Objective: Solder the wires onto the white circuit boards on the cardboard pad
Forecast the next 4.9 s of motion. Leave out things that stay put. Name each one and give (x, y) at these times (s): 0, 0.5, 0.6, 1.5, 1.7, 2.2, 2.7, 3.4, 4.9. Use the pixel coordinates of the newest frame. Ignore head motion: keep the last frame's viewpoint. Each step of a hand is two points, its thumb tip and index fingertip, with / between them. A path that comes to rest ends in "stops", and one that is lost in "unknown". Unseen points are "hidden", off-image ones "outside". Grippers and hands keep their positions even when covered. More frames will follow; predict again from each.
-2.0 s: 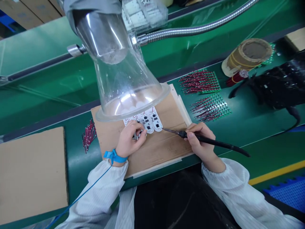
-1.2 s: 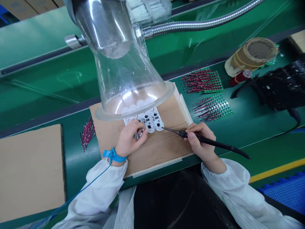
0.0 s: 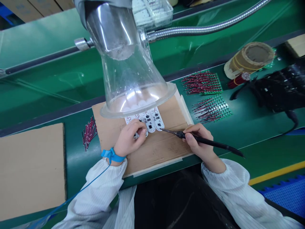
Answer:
black soldering iron: (190, 136) (187, 137) (184, 138) (182, 138) (181, 138) (179, 138) (181, 139) (176, 140) (171, 141)
thin solder wire: (145, 129) (139, 128) (141, 128) (142, 128) (142, 129) (142, 129) (138, 128) (132, 135) (133, 136)
left hand: (144, 128)/(146, 131) (138, 128)/(136, 129) (139, 128)/(138, 129) (141, 128)/(140, 130) (142, 129)/(139, 130) (142, 129)/(140, 131) (137, 128)/(137, 130) (132, 135)/(130, 136) (134, 136)/(131, 137)
right hand: (183, 134)/(185, 134) (181, 133)/(182, 134) (179, 134)/(180, 135) (175, 136)/(176, 135) (175, 137)/(176, 135) (172, 137)/(174, 136) (174, 138)/(176, 135) (170, 136)/(172, 138) (165, 137)/(166, 138)

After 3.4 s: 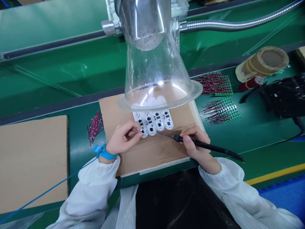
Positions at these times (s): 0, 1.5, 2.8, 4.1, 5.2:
black soldering iron: (187, 140) (182, 140) (182, 141) (174, 142) (170, 143)
thin solder wire: (141, 132) (141, 133) (127, 129) (133, 132) (132, 132)
left hand: (141, 133)/(139, 134) (142, 134)/(140, 135) (128, 130)/(125, 130) (133, 132)/(131, 132) (131, 132)/(129, 132)
right hand: (181, 136)/(182, 137) (176, 137)/(177, 137) (176, 137)/(176, 137) (170, 137)/(170, 140) (164, 140)/(166, 140)

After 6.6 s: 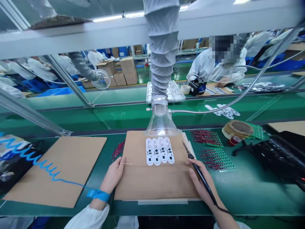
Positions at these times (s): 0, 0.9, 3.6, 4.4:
black soldering iron: (195, 166) (184, 172) outside outside
thin solder wire: (125, 163) (153, 155) hidden (141, 160)
left hand: (124, 156)/(125, 163) (153, 156)/(151, 160) unknown
right hand: (190, 168)/(188, 161) (180, 170)/(179, 170) outside unknown

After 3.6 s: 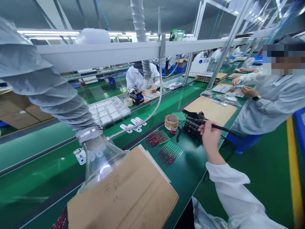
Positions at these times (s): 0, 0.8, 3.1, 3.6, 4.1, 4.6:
black soldering iron: (205, 123) (201, 115) hidden hidden hidden hidden
thin solder wire: hidden (101, 214) (103, 214) (102, 216) (85, 202) hidden
pair of white circuit boards: (138, 123) (138, 123) hidden (121, 172) stops
single white circuit board: (133, 128) (133, 128) (133, 128) (134, 135) (139, 159) (133, 162)
single white circuit board: (126, 128) (126, 128) (126, 128) (126, 128) (126, 128) (83, 152)

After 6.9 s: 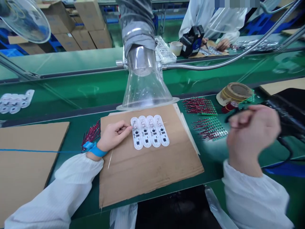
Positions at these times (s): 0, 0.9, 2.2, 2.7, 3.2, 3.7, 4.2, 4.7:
black soldering iron: hidden hidden (189, 128) (192, 127) (186, 129) (186, 130) (189, 126) (181, 132)
thin solder wire: (131, 127) (130, 123) (131, 127) (131, 127) (131, 127) (131, 128) (124, 120) (127, 122)
left hand: (132, 128)/(128, 131) (129, 124)/(126, 129) (131, 127)/(128, 132) (129, 126)/(126, 132) (130, 127)/(126, 132) (131, 127)/(129, 131) (123, 120)/(121, 121) (125, 121)/(124, 124)

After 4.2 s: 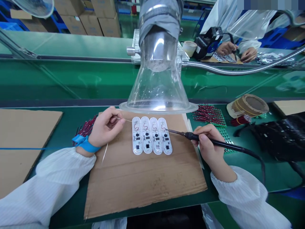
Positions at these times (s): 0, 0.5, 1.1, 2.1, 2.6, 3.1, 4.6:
black soldering iron: (199, 138) (188, 142) (190, 142) (183, 145) (184, 133) (176, 136) (173, 140)
right hand: (198, 134)/(195, 136) (185, 137)/(183, 139) (188, 138)/(185, 139) (177, 141)/(176, 141) (186, 124)/(182, 132) (174, 132)/(171, 134) (170, 136)/(168, 136)

